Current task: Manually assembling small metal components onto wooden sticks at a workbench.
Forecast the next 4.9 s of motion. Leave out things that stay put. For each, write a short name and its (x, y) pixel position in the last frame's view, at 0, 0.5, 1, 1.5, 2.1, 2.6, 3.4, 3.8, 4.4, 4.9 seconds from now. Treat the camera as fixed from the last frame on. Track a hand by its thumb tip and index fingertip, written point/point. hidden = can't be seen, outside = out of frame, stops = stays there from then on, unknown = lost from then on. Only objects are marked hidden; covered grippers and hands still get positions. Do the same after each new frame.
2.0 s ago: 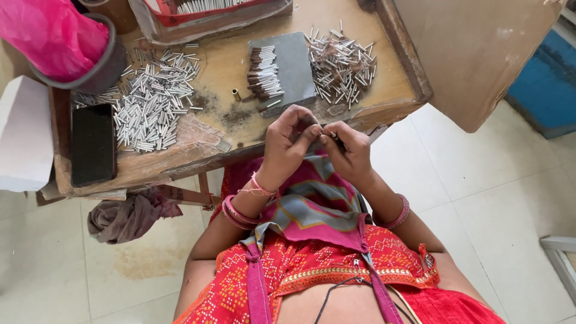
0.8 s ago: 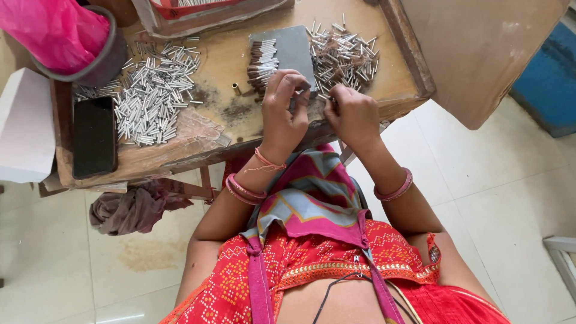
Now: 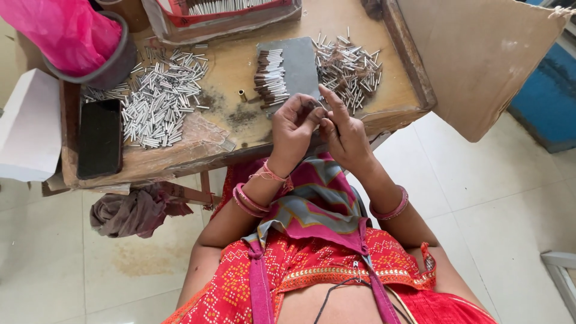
small dark tube tool with brass tip: (346, 125) (351, 132) (347, 135) hidden hidden hidden (352, 133) (350, 131) (350, 144) (347, 117)
silver ferrule with brown bristles: (320, 105) (330, 119) (326, 127) hidden hidden hidden hidden hidden hidden hidden
silver ferrule with brown bristles: hidden hidden hidden hidden (318, 87) (314, 93) (329, 122) (333, 121) (333, 132) (287, 90)
left hand: (320, 109)/(317, 107) (324, 119)/(327, 112) (324, 126)/(323, 119) (282, 95)/(277, 83) (308, 79)/(306, 79) (310, 91)/(309, 89) (323, 119)/(322, 115) (325, 117)/(325, 114) (329, 129)/(327, 124) (288, 92)/(286, 87)
right hand: (326, 119)/(324, 87) (334, 123)/(338, 121) (331, 128)/(335, 126) (341, 93)/(341, 90) (330, 95)/(323, 81) (326, 106)/(322, 81) (333, 129)/(337, 128) (335, 126)/(337, 126) (335, 136)/(337, 133) (336, 88)/(334, 79)

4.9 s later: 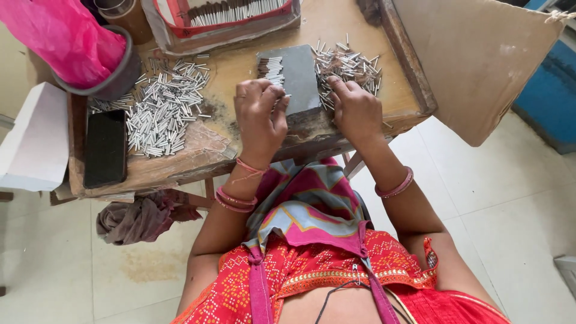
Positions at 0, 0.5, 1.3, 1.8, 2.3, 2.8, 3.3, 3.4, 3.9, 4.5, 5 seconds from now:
small dark tube tool with brass tip: (344, 123) (341, 97) (346, 112) (349, 122) (351, 126) (349, 115) (347, 106) (350, 104) (343, 108) (333, 114) (343, 124)
silver ferrule with brown bristles: hidden hidden (315, 99) (328, 115) (331, 117) (268, 85) hidden hidden hidden hidden hidden
silver ferrule with brown bristles: hidden hidden hidden hidden hidden hidden hidden hidden (319, 89) (322, 106) (318, 114)
left hand: (285, 99)/(283, 94) (289, 90)/(283, 84) (307, 91)/(307, 90) (323, 114)/(322, 108) (325, 117)/(324, 112) (273, 85)/(271, 79) (321, 110)/(327, 103) (331, 110)/(336, 99) (313, 84)/(313, 83) (316, 100)/(315, 98) (320, 118)/(319, 115)
right hand: (334, 94)/(331, 86) (331, 94)/(336, 85) (327, 106)/(320, 81) (332, 120)/(335, 116) (333, 123)/(340, 123) (337, 110)/(332, 100) (336, 108)/(338, 103) (337, 107)/(338, 103) (335, 105)/(329, 90) (339, 115)/(327, 94) (331, 125)/(322, 103)

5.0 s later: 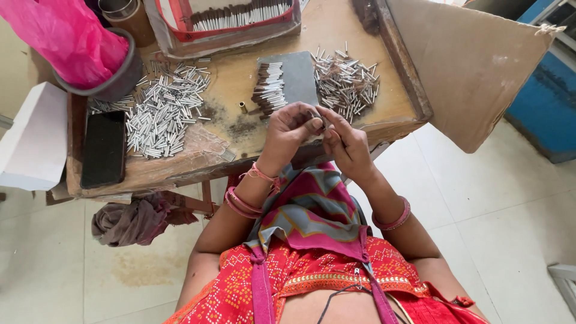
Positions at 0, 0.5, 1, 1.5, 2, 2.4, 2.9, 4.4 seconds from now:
small dark tube tool with brass tip: (341, 128) (350, 136) (350, 137) (355, 140) (328, 135) (348, 117) hidden (351, 144)
silver ferrule with brown bristles: (317, 118) (329, 128) (332, 132) (333, 136) (270, 88) hidden hidden hidden
silver ferrule with brown bristles: (320, 129) (320, 129) (320, 129) (320, 129) (320, 129) (320, 122) (319, 113) (334, 134)
left hand: (319, 122)/(319, 119) (321, 124)/(320, 119) (328, 128)/(326, 121) (328, 136)/(327, 128) (271, 90)/(269, 84) (320, 123)/(329, 113) (310, 104)/(310, 106) (329, 134)/(328, 130)
right hand: (330, 128)/(321, 107) (334, 133)/(338, 133) (335, 133)/(338, 134) (339, 136)/(340, 136) (326, 135)/(329, 130) (332, 120)/(334, 119) (330, 124)/(323, 109) (336, 138)/(338, 136)

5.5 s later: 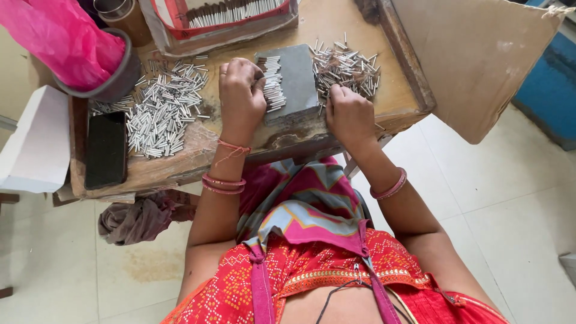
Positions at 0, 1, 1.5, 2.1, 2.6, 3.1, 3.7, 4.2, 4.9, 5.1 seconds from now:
small dark tube tool with brass tip: hidden hidden hidden (349, 131) (354, 134) (331, 122) (343, 108) (345, 115) (348, 127) (353, 128)
silver ferrule with brown bristles: hidden (314, 88) (319, 104) (327, 120) (330, 125) (285, 92) hidden hidden hidden hidden
silver ferrule with brown bristles: hidden hidden hidden hidden hidden (314, 122) (314, 110) (314, 99) (322, 109) (330, 121)
left hand: (261, 79)/(259, 76) (309, 83)/(308, 84) (313, 97)/(312, 96) (322, 117)/(320, 112) (322, 119)/(322, 116) (279, 95)/(280, 90) (320, 121)/(324, 115) (306, 96)/(305, 93) (319, 114)/(319, 110) (326, 121)/(324, 112)
right hand: (328, 98)/(333, 97) (326, 100)/(321, 76) (327, 113)/(324, 87) (333, 127)/(330, 121) (335, 131)/(338, 129) (323, 117)/(323, 115) (330, 112)/(329, 109) (329, 115)/(318, 98) (333, 122)/(329, 116) (336, 126)/(338, 123)

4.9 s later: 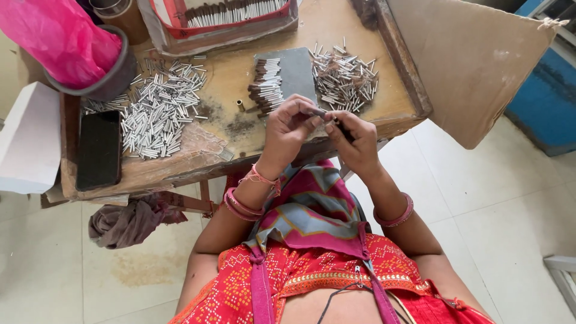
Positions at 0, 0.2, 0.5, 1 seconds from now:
small dark tube tool with brass tip: (344, 131) (349, 131) (349, 134) (342, 112)
silver ferrule with brown bristles: (319, 112) (327, 124) (327, 128) (290, 95)
left hand: (316, 117)/(316, 113) (322, 124)/(321, 115) (318, 121)/(319, 116) (286, 99)/(285, 92)
right hand: (330, 125)/(325, 119) (332, 129)/(334, 126) (331, 131)/(335, 128) (332, 108)/(338, 108)

